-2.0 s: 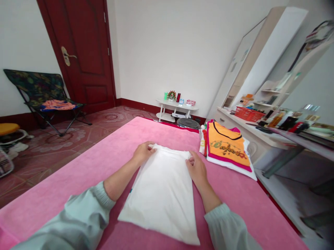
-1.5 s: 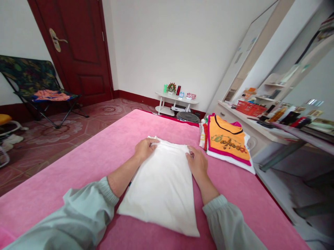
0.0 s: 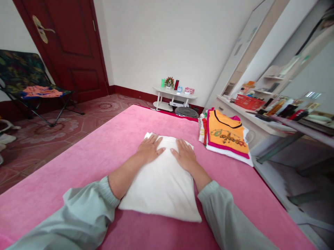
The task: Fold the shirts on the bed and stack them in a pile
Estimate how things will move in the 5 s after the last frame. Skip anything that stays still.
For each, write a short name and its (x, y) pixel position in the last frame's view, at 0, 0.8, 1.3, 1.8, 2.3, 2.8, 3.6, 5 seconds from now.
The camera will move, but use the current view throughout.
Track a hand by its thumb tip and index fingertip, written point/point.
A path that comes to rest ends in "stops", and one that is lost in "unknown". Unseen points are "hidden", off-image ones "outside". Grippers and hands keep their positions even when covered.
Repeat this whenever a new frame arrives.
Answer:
white Popeye T-shirt: (164, 175) (165, 175) (158, 174) (155, 178) (156, 180) (156, 178) (132, 151) (173, 176)
left hand: (165, 149)/(162, 139) (149, 200)/(155, 172) (132, 181)/(133, 177) (144, 144)/(152, 138) (150, 136)/(151, 135) (145, 145)/(139, 151) (132, 174)/(130, 162) (156, 136)/(155, 137)
right hand: (172, 150)/(177, 141) (180, 197)/(179, 175) (158, 143)/(154, 142) (159, 139)/(156, 137) (159, 139)/(155, 137) (155, 136)/(155, 138) (160, 105)/(159, 107) (154, 178)/(149, 166)

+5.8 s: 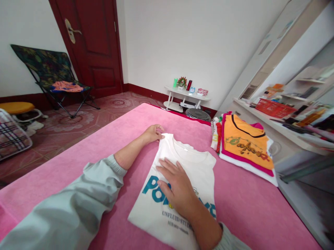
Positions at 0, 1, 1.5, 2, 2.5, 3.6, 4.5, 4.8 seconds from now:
white Popeye T-shirt: (180, 182) (179, 184) (179, 186) (178, 188) (176, 188) (177, 186) stops
left hand: (167, 137)/(163, 132) (166, 139)/(166, 136) (167, 143)/(166, 145) (169, 148)/(169, 144) (173, 153)/(171, 147) (184, 164)/(174, 145) (169, 147)/(164, 137) (160, 156)/(156, 144)
right hand: (160, 182)/(155, 168) (158, 183)/(154, 168) (159, 183)/(155, 168) (162, 181)/(157, 171) (210, 158)/(206, 156) (216, 159)/(216, 151) (209, 164)/(218, 158) (215, 176)/(226, 168)

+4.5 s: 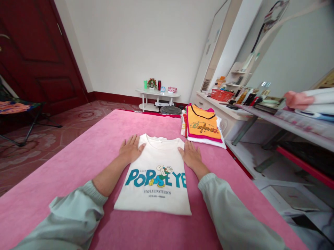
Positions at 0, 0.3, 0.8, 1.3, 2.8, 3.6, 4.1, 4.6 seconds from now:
left hand: (145, 144)/(139, 136) (137, 153)/(132, 144) (158, 156)/(153, 142) (148, 141)/(142, 133) (157, 152)/(149, 141) (135, 142)/(134, 138) (142, 156)/(135, 159) (145, 163)/(146, 160)
right hand: (179, 147)/(186, 142) (183, 154)/(191, 146) (159, 162)/(164, 146) (168, 147)/(175, 138) (179, 139)/(179, 140) (174, 152)/(177, 145) (181, 150)/(182, 147) (175, 160)/(178, 150)

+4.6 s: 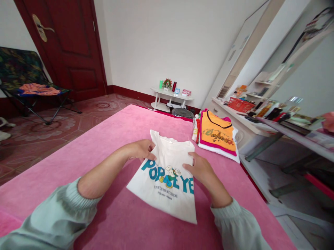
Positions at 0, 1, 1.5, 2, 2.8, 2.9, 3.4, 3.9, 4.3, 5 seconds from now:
white Popeye T-shirt: (168, 172) (189, 162) (224, 127) (221, 131) stops
left hand: (156, 162)/(157, 159) (159, 146)/(160, 148) (158, 147)/(160, 149) (158, 148)/(160, 150) (159, 148)/(161, 149) (159, 148)/(161, 149) (162, 157)/(162, 149) (162, 157)/(162, 149) (162, 156)/(162, 149) (167, 145)/(165, 145)
right hand: (185, 165)/(189, 154) (193, 151)/(190, 144) (224, 120)/(222, 120) (237, 124)/(237, 123) (183, 148)/(187, 139) (173, 157)/(177, 147) (176, 164)/(176, 156) stops

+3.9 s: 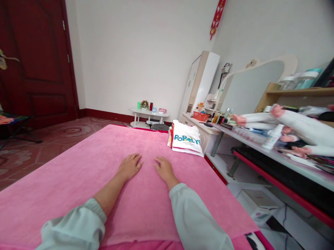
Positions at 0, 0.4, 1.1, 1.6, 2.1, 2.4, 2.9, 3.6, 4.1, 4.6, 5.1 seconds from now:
white Popeye T-shirt: (187, 138) (187, 138) (187, 138) (187, 138) (186, 137) (186, 137) (187, 138) (181, 131) (140, 154) (147, 159) (132, 150)
left hand: (142, 162)/(142, 156) (142, 161)/(142, 156) (146, 152)/(144, 153) (145, 151)/(142, 153) (145, 151)/(142, 154) (145, 151)/(142, 154) (145, 151)/(142, 154) (141, 141)/(139, 139) (139, 154)/(138, 149) (137, 153)/(142, 149) (99, 126)/(91, 122)
right hand: (156, 164)/(154, 159) (157, 164)/(154, 159) (156, 165)/(154, 160) (167, 149)/(176, 141) (178, 148)/(189, 144) (178, 149)/(188, 145) (196, 137)/(199, 138) (174, 127)/(174, 124) (148, 156)/(149, 145) (164, 143)/(165, 144) (187, 137)/(189, 137)

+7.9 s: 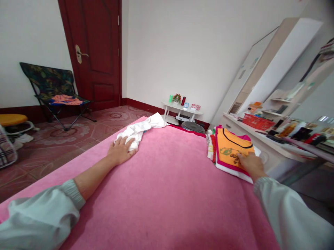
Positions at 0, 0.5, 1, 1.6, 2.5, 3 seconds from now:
white Popeye T-shirt: (138, 131) (145, 132) stops
orange T-shirt with black trim: (248, 154) (243, 150) (189, 188) (207, 179) (191, 216) (175, 232)
left hand: (137, 150)/(134, 140) (135, 146)/(132, 135) (168, 195)/(168, 181) (128, 124)/(131, 125) outside/(162, 246) outside

